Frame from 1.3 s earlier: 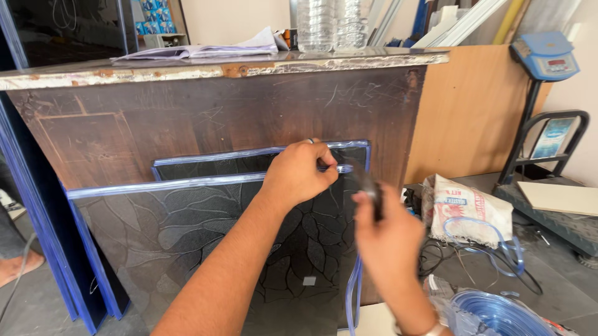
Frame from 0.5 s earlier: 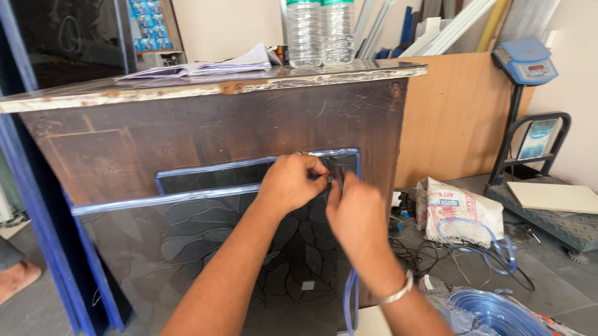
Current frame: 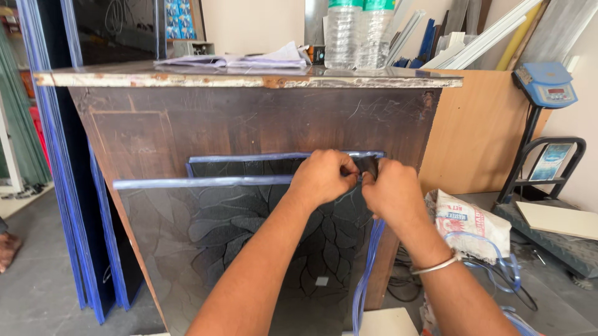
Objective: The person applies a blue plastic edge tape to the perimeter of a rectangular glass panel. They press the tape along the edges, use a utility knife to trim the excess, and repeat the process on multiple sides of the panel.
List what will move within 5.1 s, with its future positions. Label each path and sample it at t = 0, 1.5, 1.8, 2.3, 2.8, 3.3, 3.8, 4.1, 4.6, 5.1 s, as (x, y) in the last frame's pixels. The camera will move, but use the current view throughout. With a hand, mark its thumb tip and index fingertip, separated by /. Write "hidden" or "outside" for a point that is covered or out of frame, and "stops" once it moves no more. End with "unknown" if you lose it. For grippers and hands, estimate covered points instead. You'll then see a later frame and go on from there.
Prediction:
dark leaf-patterned glass panel: (238, 261) (211, 251) (205, 250) (204, 247) (195, 246) (188, 251) (188, 246) (188, 246) (188, 251) (190, 254)
blue plastic edge tape: (377, 229) (348, 170) (339, 248) (333, 237) (324, 238) (321, 173) (319, 240) (319, 244) (332, 239) (338, 177)
pointed metal knife blade: (370, 167) (364, 157) (344, 172) (336, 167) (332, 177) (329, 159) (325, 167) (325, 173) (334, 167) (355, 154)
left hand: (354, 180)/(353, 173) (332, 173)/(330, 170) (328, 173)/(325, 168) (325, 172)/(320, 166) (319, 172)/(316, 165) (315, 177)/(311, 170) (316, 173)/(313, 167) (318, 173)/(314, 166) (322, 175)/(318, 170) (325, 174)/(322, 171)
right hand: (366, 173)/(374, 182) (361, 166)/(363, 170) (340, 180)/(350, 172) (333, 178)/(343, 172) (327, 187)/(340, 181) (323, 168)/(331, 167) (318, 177)/(328, 172) (317, 179)/(328, 177) (321, 174)/(331, 182) (347, 158)/(347, 160)

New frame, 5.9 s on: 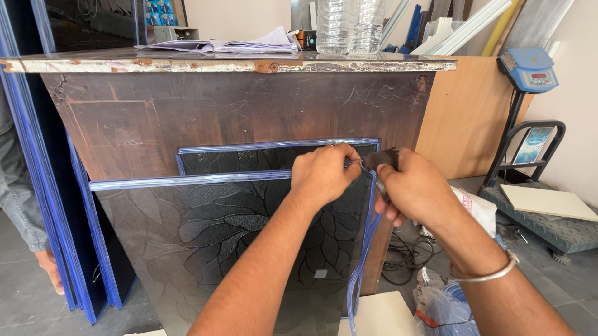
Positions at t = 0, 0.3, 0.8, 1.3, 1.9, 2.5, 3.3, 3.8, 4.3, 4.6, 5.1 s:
dark leaf-patterned glass panel: (227, 257) (226, 257) (230, 257) (234, 258) (239, 272) (281, 256) (252, 308) outside outside outside (265, 324)
blue plastic edge tape: (371, 174) (369, 166) (375, 168) (383, 172) (379, 192) (394, 190) (238, 235) (186, 290) (172, 286) (185, 279) (243, 261)
pointed metal knife blade: (381, 161) (389, 142) (388, 160) (397, 169) (374, 227) (387, 222) (278, 234) (201, 280) (203, 271) (223, 260) (247, 222)
left hand: (358, 166)/(353, 162) (360, 164)/(355, 160) (361, 162)/(357, 159) (358, 196)/(365, 164) (355, 204)/(351, 165) (269, 207)/(245, 190) (169, 327)/(152, 333) outside (123, 332)/(106, 280) (112, 333)/(111, 278) (146, 327)/(135, 275)
right hand: (377, 162)/(377, 171) (385, 146)/(384, 147) (375, 179)/(384, 155) (391, 179)/(394, 169) (361, 236)/(365, 231) (370, 232)/(382, 228) (267, 251)/(283, 227) (201, 294)/(207, 276) (196, 295)/(207, 271) (224, 273)/(230, 267) (255, 221)/(249, 219)

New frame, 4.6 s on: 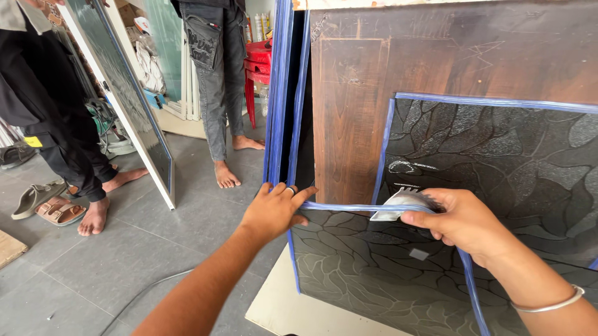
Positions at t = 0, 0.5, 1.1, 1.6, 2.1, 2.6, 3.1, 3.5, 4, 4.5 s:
dark leaf-patterned glass panel: (397, 275) (426, 278) (449, 285) (443, 279) (446, 279) (449, 289) (445, 285) (447, 283) (446, 293) (413, 283)
blue plastic edge tape: (364, 208) (423, 213) (518, 220) (523, 223) (527, 214) (532, 201) (549, 226) (589, 242) outside (591, 254)
pointed metal knife blade: (404, 204) (440, 177) (592, 187) (586, 192) (597, 180) outside outside outside outside outside
left hand: (305, 226)/(312, 187) (329, 232)/(328, 191) (343, 233)/(332, 206) (354, 224)/(345, 200) (379, 230)/(365, 199) (387, 243)/(379, 206) (407, 236)/(402, 205) (448, 254)/(441, 222) (435, 260)/(419, 233) (409, 251)/(401, 216)
right hand: (404, 216)/(407, 214) (451, 178)/(441, 175) outside/(588, 188) outside/(588, 192) outside outside outside outside outside outside

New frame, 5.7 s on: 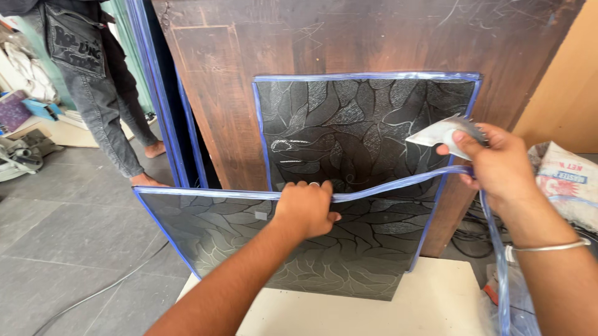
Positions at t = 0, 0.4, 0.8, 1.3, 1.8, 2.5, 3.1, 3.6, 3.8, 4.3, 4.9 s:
dark leaf-patterned glass panel: (280, 245) (279, 244) (279, 238) (283, 235) (282, 236) (276, 240) (274, 241) (277, 239) (292, 234) (300, 236) (286, 242)
blue plastic edge tape: (416, 178) (422, 189) (416, 192) (431, 199) (431, 203) (432, 205) (448, 211) (450, 216) (446, 207) (443, 206) (432, 211)
pointed metal knife blade: (447, 134) (445, 152) (442, 163) (449, 165) (449, 174) (434, 187) (492, 187) (443, 225) (439, 235) (452, 238) (458, 242)
left hand: (335, 220)/(320, 198) (376, 225)/(357, 203) (377, 226)/(359, 207) (411, 220)/(409, 181) (402, 225)/(403, 194) (422, 231)/(415, 200) (426, 224)/(423, 187) (409, 237)/(413, 185) (417, 228)/(412, 179) (398, 223)/(388, 179) (410, 213)/(411, 206)
right hand: (457, 134)/(450, 134) (453, 150)/(447, 151) (448, 161)/(446, 166) (453, 165)/(460, 160) (450, 176)/(462, 171) (432, 188)/(438, 181) (490, 189)/(495, 186) (438, 232)/(452, 229) (435, 241)/(448, 237) (447, 243)/(451, 238) (453, 250)/(454, 242)

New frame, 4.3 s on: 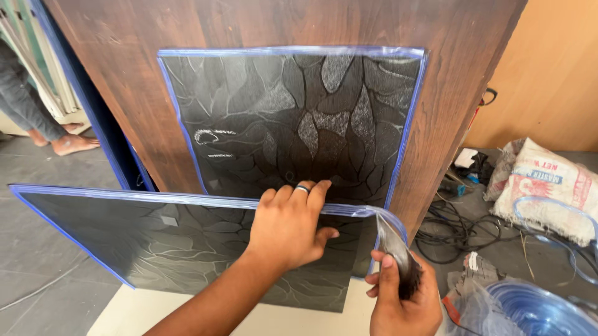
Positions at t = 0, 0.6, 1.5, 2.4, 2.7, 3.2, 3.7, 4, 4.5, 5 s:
dark leaf-patterned glass panel: (207, 250) (178, 261) (182, 244) (179, 246) (179, 251) (179, 249) stops
blue plastic edge tape: (385, 214) (365, 222) (382, 222) (388, 223) (366, 221) (370, 220) (368, 213) (388, 214) (391, 213) (372, 211)
pointed metal knife blade: (396, 252) (398, 259) (373, 246) (383, 241) (393, 212) (394, 217) (397, 239) (379, 245) (369, 217) (392, 204)
left hand: (334, 233)/(323, 180) (340, 224)/(342, 214) (349, 225)/(345, 218) (356, 222)/(353, 217) (358, 226)/(355, 220) (355, 224)/(355, 215) (357, 215)/(354, 208) stops
right hand: (389, 257)/(397, 250) (392, 268)/(396, 258) (365, 257)/(372, 260) (374, 251)/(381, 263) (386, 218)/(394, 226) (405, 238)/(400, 209) (388, 254)/(404, 248) (369, 259)/(396, 240) (362, 242)/(379, 219) (385, 222)/(412, 191)

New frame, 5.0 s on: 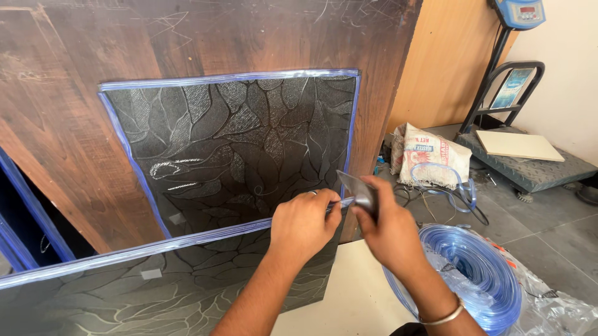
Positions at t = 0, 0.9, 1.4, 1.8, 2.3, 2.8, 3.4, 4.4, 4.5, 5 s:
blue plastic edge tape: (348, 202) (353, 196) (333, 203) (335, 202) (332, 201) (336, 202) (345, 195) (351, 200) (352, 200) (346, 200)
pointed metal knife blade: (360, 192) (355, 209) (350, 198) (351, 196) (357, 205) (357, 200) (355, 207) (381, 185) (373, 190) hidden
left hand: (338, 204)/(332, 203) (337, 201)/(328, 200) (338, 202)/(332, 200) (337, 203)/(332, 199) (338, 203)/(332, 198) (340, 204)/(333, 201) (338, 202)/(332, 197) (334, 201)/(332, 198) (334, 201)/(333, 199) (340, 222)/(332, 194)
right hand: (358, 208)/(372, 178) (357, 226)/(366, 200) (355, 218)/(366, 197) (354, 217)/(362, 194) (357, 217)/(365, 192) (361, 216)/(372, 192) (354, 216)/(362, 189) (382, 197)/(382, 165) (374, 205)/(368, 177) (362, 203)/(362, 196)

